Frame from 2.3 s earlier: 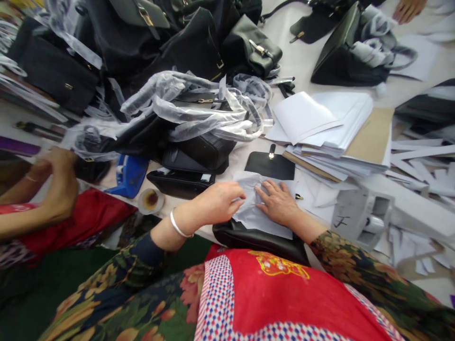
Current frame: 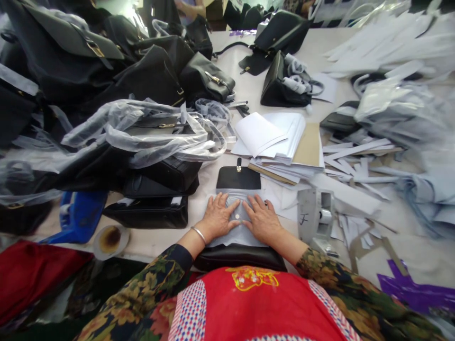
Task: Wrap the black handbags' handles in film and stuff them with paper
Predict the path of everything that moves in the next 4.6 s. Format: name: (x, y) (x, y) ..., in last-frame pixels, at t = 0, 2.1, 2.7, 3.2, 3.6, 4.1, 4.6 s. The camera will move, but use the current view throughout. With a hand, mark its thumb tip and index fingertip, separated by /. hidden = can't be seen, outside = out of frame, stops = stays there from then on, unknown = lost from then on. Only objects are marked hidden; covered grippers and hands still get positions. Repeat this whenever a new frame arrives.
rolled white paper strip: hidden (357, 219) (236, 192) stops
left hand: (239, 223)/(239, 201) (242, 239)/(250, 200) (242, 237)/(241, 202) (242, 235)/(240, 195) stops
right hand: (244, 221)/(243, 203) outside (267, 196)/(261, 194) (251, 199)/(247, 195) (248, 197)/(240, 196) (236, 174)/(237, 169) (236, 176)/(240, 174)

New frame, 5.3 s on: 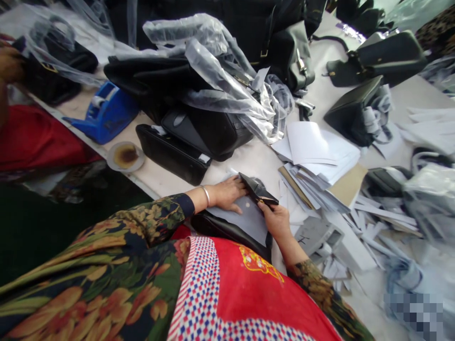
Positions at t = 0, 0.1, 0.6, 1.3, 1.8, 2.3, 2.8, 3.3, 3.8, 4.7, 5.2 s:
white tissue paper sheet: (245, 210) (245, 210) (229, 204) (240, 208) (241, 208) (240, 206) (236, 204) (235, 203) (235, 204) (240, 212) (231, 207)
left hand: (241, 210)/(253, 195) (241, 202)/(247, 190) (227, 200)/(221, 190) (230, 208)/(226, 182) (229, 208)/(226, 182) (228, 208)/(225, 184) (227, 208)/(225, 185) (227, 209)/(224, 185) (228, 209)/(223, 183) (249, 221)/(251, 214) (252, 206)/(250, 206)
right hand: (260, 202)/(258, 199) (258, 204)/(257, 200) (248, 214)/(243, 207) (250, 206)/(249, 207) (251, 202)/(252, 204) (246, 205)/(246, 208) (243, 213)/(243, 210) (248, 216)/(244, 213) (248, 216)/(244, 214) (256, 232)/(249, 232) unknown

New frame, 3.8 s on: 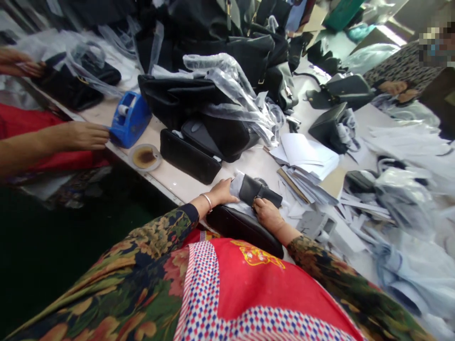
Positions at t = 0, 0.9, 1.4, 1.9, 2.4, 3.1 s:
black flap handbag: (247, 212) (256, 217) (253, 217) (256, 218) stops
white tissue paper sheet: (242, 203) (258, 213) (251, 209) (260, 215) (260, 214) (254, 208)
left hand: (239, 202)/(233, 181) (259, 212)/(259, 207) (260, 199)/(258, 200) (256, 207)/(253, 209) (256, 207)/(257, 209) (245, 204)/(236, 200)
right hand: (257, 209)/(252, 209) (267, 220)/(260, 222) unknown

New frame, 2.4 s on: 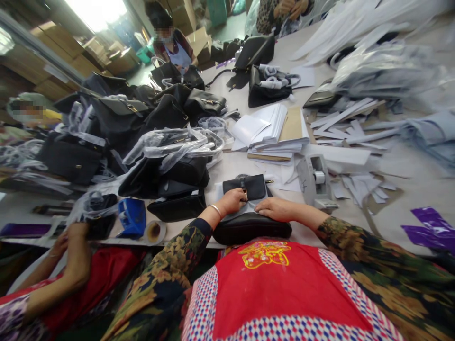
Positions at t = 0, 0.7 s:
left hand: (245, 203)/(247, 204) (228, 211)/(227, 211)
right hand: (259, 213)/(256, 218) (262, 194)/(264, 200)

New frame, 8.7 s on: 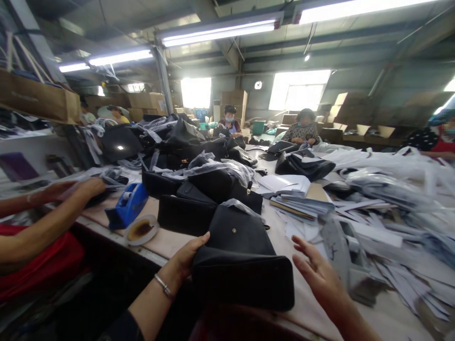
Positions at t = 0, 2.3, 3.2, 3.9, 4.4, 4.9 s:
black flap handbag: (240, 254) (260, 278) (265, 274) (272, 279) (267, 279) (265, 280)
black strap in clear film: hidden (280, 215) (283, 205) (306, 213) (304, 247) (302, 273)
left hand: (214, 234)/(223, 240) (255, 309)/(261, 303) (258, 220)/(254, 223) (268, 231)/(268, 239) unknown
right hand: (296, 260)/(291, 243) (300, 259)/(298, 250) (302, 212)/(307, 220) (357, 255)/(358, 246) unknown

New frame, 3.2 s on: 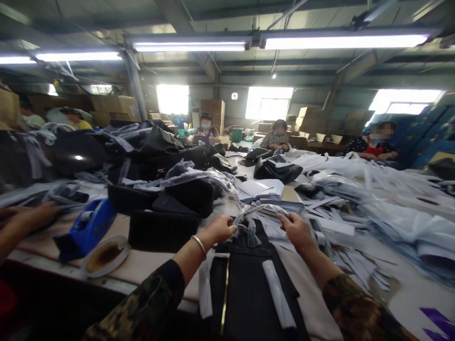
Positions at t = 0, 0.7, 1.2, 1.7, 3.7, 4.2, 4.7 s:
black flap handbag: (249, 284) (255, 289) (252, 289) (250, 290) (265, 255) (282, 277) (282, 258)
black strap in clear film: (262, 210) (281, 217) (282, 249) (283, 275) (287, 262) (328, 239) (291, 218)
left hand: (240, 228)/(236, 232) (250, 239)/(250, 247) unknown
right hand: (278, 215)/(283, 223) (321, 253)/(321, 244) unknown

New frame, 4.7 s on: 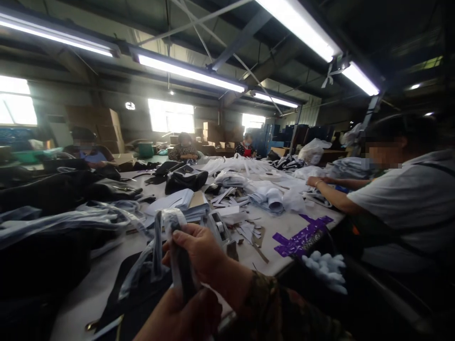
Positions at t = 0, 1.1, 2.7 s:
black flap handbag: (139, 294) outside outside
black strap in clear film: (174, 232) (159, 271) (208, 263)
right hand: (175, 229)/(174, 235) (161, 287)/(163, 302) (238, 302)/(236, 317)

